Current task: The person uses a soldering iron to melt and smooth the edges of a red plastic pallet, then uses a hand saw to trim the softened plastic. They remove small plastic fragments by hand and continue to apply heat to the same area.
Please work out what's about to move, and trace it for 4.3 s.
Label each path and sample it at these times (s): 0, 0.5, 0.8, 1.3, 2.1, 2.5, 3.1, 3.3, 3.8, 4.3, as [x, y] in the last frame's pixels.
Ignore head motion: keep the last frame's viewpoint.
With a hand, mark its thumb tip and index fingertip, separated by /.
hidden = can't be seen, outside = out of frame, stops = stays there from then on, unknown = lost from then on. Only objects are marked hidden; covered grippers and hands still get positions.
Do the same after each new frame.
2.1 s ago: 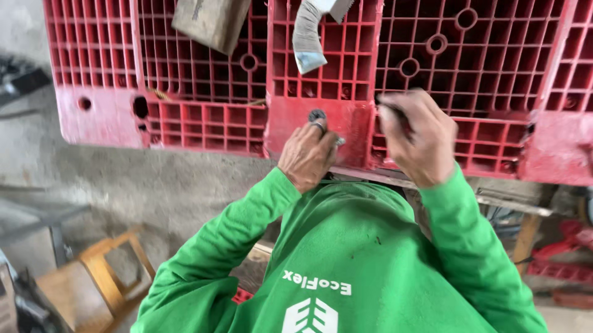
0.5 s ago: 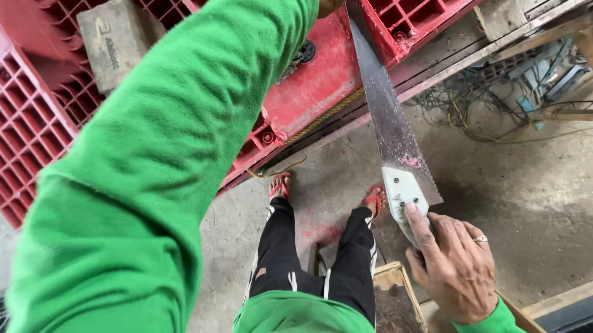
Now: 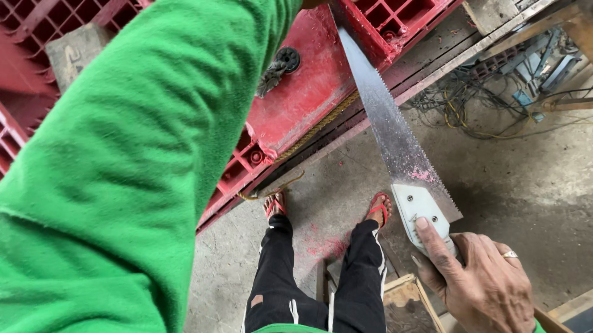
hand saw with white plate and wrapped grip: [412, 180] [375, 102] [394, 120] [396, 127] [355, 77] [347, 80] [354, 90] [376, 135] [364, 127] [350, 91]
right hand: [420, 264]/[423, 217] [377, 176]/[379, 134] [393, 179]/[392, 136] [407, 184]/[395, 143] [369, 145]/[361, 106] [364, 143]/[357, 106] [370, 169]/[368, 129] [379, 202]/[374, 157] [357, 189]/[353, 144] [356, 174]/[349, 135]

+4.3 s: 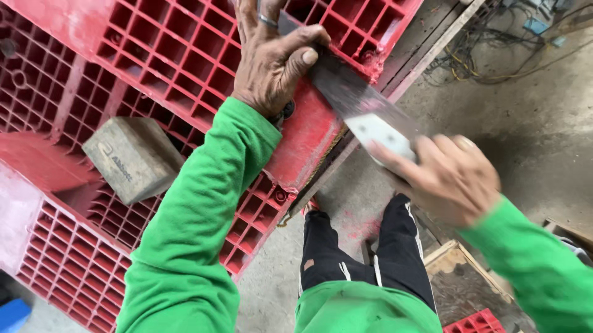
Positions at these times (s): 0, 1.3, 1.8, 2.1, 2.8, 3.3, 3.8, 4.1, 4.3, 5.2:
hand saw with white plate and wrapped grip: [369, 116] [372, 115] [394, 145] [362, 109] [388, 147] [367, 115] [378, 116] [377, 108] [401, 139] [433, 171]
right hand: [397, 184]/[380, 153] [405, 188]/[383, 158] [408, 199]/[394, 167] [387, 179]/[374, 149] [403, 205]/[386, 174] [391, 186]/[379, 156] [396, 180]/[385, 147] [408, 183]/[395, 152] [414, 195]/[404, 162] [433, 210]/[419, 171]

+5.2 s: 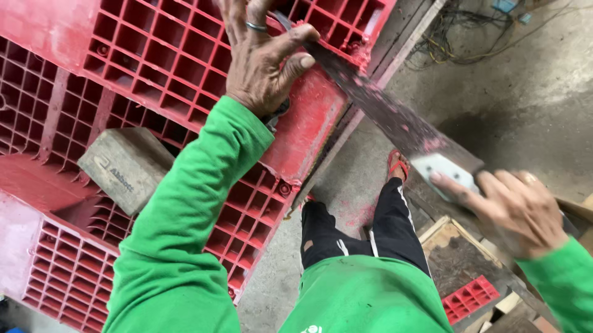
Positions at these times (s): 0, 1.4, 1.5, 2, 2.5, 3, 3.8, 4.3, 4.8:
hand saw with white plate and wrapped grip: [430, 154] [397, 145] [363, 93] [370, 97] [409, 128] [444, 152] [439, 142] [431, 135] [393, 99]
left hand: [317, 58]/[314, 33] [297, 48]/[312, 28] [297, 42]/[305, 23] [292, 44]/[309, 23] [296, 42]/[312, 21] [299, 39]/[312, 15] [301, 44]/[311, 20] [303, 44]/[312, 22] [306, 43]/[317, 25]
right hand: [434, 191]/[417, 155] [400, 189]/[388, 155] [377, 151]/[365, 121] [384, 157]/[375, 129] [417, 183]/[407, 149] [449, 175]/[422, 148] [443, 182]/[429, 148] [434, 161]/[412, 141] [406, 159]/[401, 126]

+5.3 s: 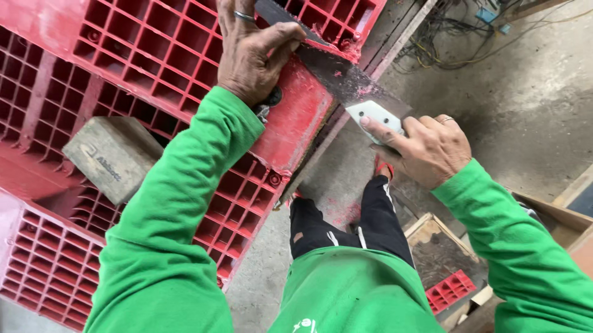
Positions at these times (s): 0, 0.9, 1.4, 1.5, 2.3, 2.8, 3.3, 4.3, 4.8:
hand saw with white plate and wrapped grip: [367, 100] [375, 97] [456, 99] [504, 141] [583, 49] outside outside outside outside
narrow red plastic strip: [317, 44] [316, 42] [309, 11] [301, 14] [284, 109] [299, 108] [350, 135] [349, 162] [349, 162]
left hand: [289, 43]/[295, 34] [289, 43]/[288, 31] [282, 24]/[273, 18] [273, 17]/[265, 13] [279, 133]/[278, 121] [282, 117]/[280, 117] [344, 142]/[333, 139] outside outside
right hand: [388, 157]/[376, 128] [384, 151]/[371, 118] [460, 165]/[475, 133] [501, 204]/[519, 171] [579, 127]/[589, 73] outside outside outside outside

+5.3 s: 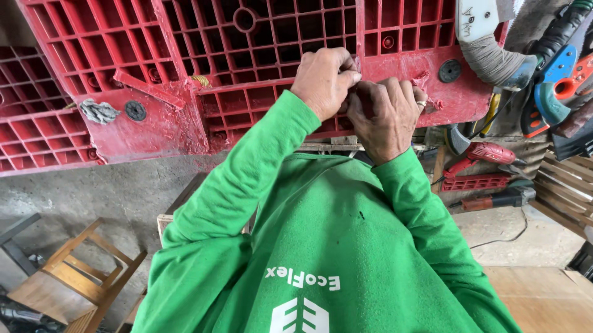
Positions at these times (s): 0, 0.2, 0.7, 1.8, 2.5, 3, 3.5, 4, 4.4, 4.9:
left hand: [362, 72]/[356, 68] [353, 67]/[352, 62] [350, 71]/[353, 65] [346, 60]/[343, 63] [351, 66]/[346, 59] [339, 62]/[335, 64] [340, 69]/[335, 63] [345, 72]/[337, 68] [342, 62]/[340, 65] [346, 69]/[342, 68]
right hand: [348, 85]/[358, 76] [356, 82]/[364, 80] [357, 81]/[359, 78] [349, 74]/[359, 75] [348, 90]/[362, 68] [345, 93]/[356, 89] [341, 86]/[349, 86] [343, 85]/[351, 89] [351, 88]/[357, 84] [345, 82]/[350, 82]

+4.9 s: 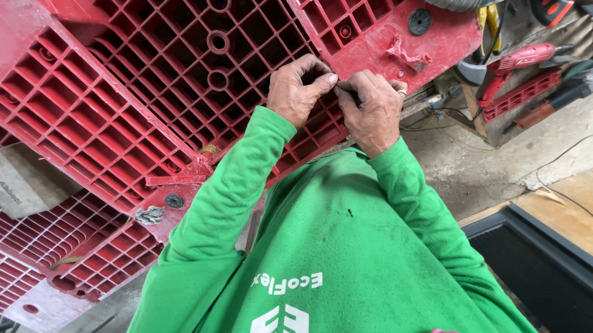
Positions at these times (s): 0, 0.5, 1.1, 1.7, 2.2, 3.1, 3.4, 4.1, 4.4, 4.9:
small ragged red plastic scrap: [406, 54] [400, 61] [369, 80] [355, 84] [352, 75] [355, 81] [349, 85] [346, 87] [353, 90] [355, 107]
left hand: [334, 80]/[330, 79] [337, 84]/[333, 77] [335, 82]/[334, 76] [336, 80]/[334, 70] [334, 76]/[332, 69] [340, 83]/[340, 75] [339, 81]/[339, 74] [336, 82]/[336, 74] [339, 83]/[340, 76] [345, 112]/[341, 87]
right hand: [338, 93]/[343, 91] [408, 72]/[417, 65] [375, 69]/[399, 44] [359, 83]/[364, 72] [349, 75]/[349, 73] [352, 84]/[353, 64] [358, 78]/[368, 74] [339, 85]/[352, 85] [353, 94]/[361, 83] [349, 112]/[340, 88]

